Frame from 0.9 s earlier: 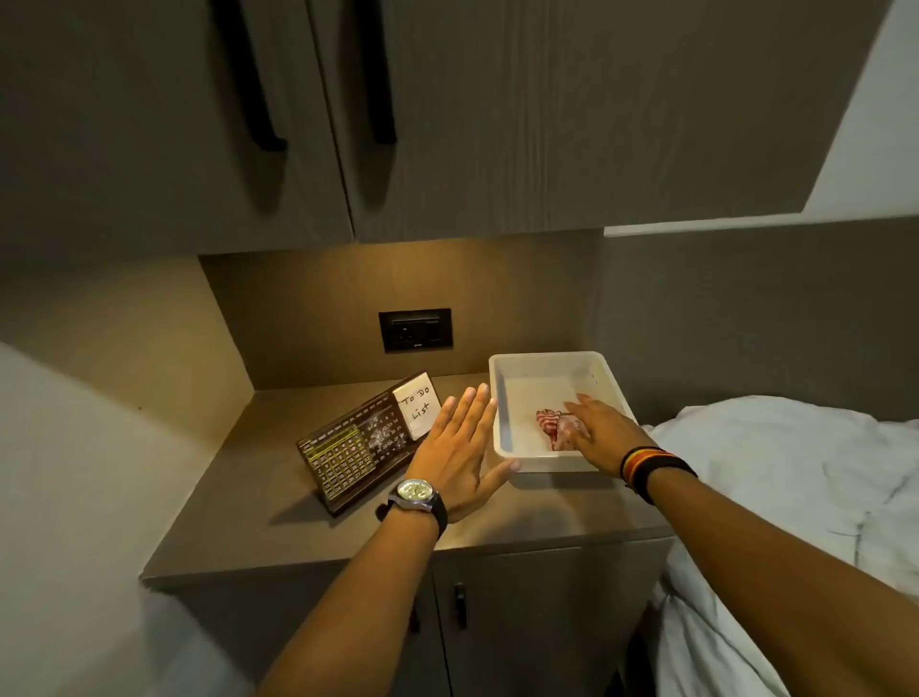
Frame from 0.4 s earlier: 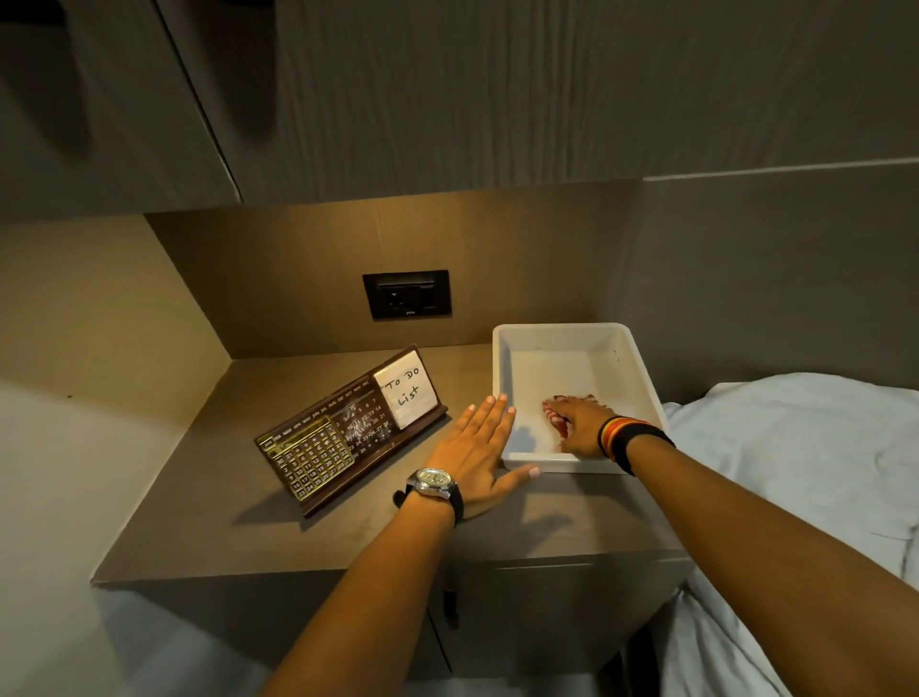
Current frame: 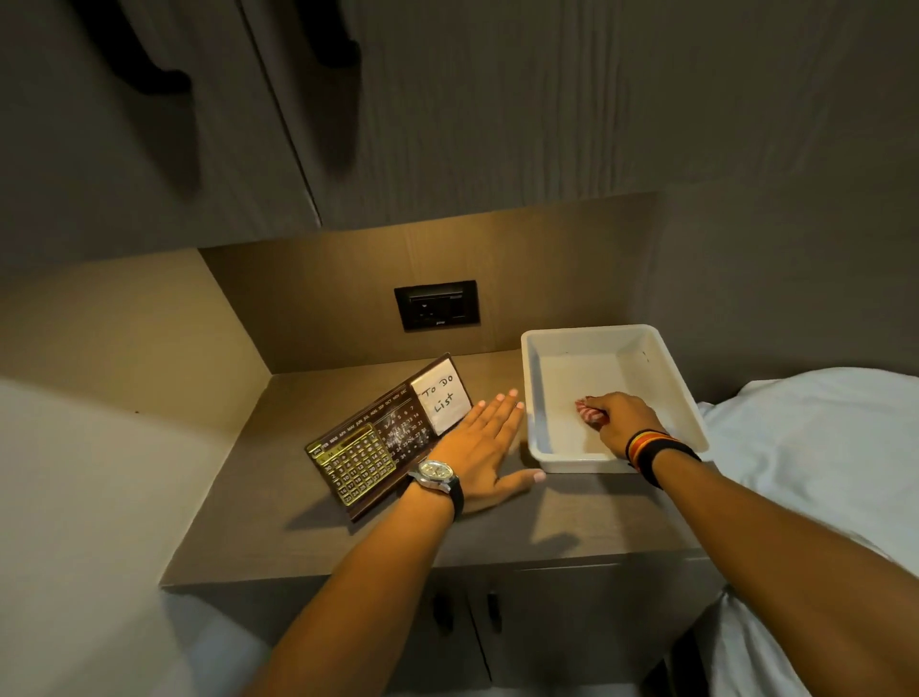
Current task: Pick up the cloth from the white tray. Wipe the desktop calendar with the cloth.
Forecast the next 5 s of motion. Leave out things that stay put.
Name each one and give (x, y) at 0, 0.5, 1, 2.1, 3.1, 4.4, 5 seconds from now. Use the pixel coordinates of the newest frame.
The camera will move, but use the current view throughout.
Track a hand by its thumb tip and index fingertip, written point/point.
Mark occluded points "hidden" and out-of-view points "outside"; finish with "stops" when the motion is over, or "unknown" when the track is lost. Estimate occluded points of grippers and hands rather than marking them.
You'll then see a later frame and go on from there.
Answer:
red and white striped cloth: (592, 414) (432, 377) (417, 400) (407, 417) (402, 414) (392, 432) (546, 366)
brown desktop calendar with to-do note: (391, 435) (389, 440) (392, 432) (395, 436) (393, 439) (401, 418) (406, 433)
left hand: (533, 468)/(512, 397) (342, 512)/(356, 385) (351, 508)/(373, 386) (360, 501)/(375, 383) (359, 503)/(372, 385) (360, 499)/(371, 386) (416, 474)/(405, 375)
right hand: (587, 406)/(584, 399) (446, 418)/(438, 371) (397, 429)/(406, 392) (401, 447)/(407, 412) (398, 449)/(398, 407) (376, 469)/(388, 424) (539, 378)/(543, 351)

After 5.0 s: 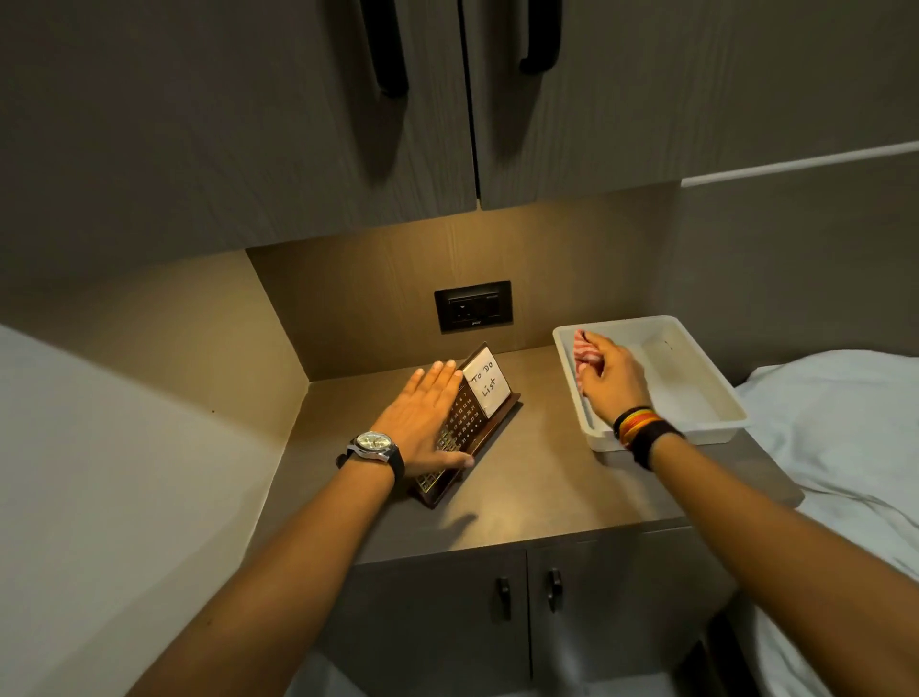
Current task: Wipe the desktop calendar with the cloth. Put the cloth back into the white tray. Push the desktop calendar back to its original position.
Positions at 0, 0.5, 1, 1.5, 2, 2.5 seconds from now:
red and white striped cloth: (587, 354) (616, 397) (641, 398) stops
left hand: (484, 455)/(464, 365) (629, 429)/(584, 388) (543, 421)/(488, 396) (424, 452)/(386, 459) (400, 415)/(390, 402) (409, 424)/(387, 411)
right hand: (590, 360)/(588, 338) (615, 391)/(613, 387) (559, 359)/(565, 343) (497, 356)/(489, 374) (525, 372)/(516, 375) (530, 393)/(540, 388)

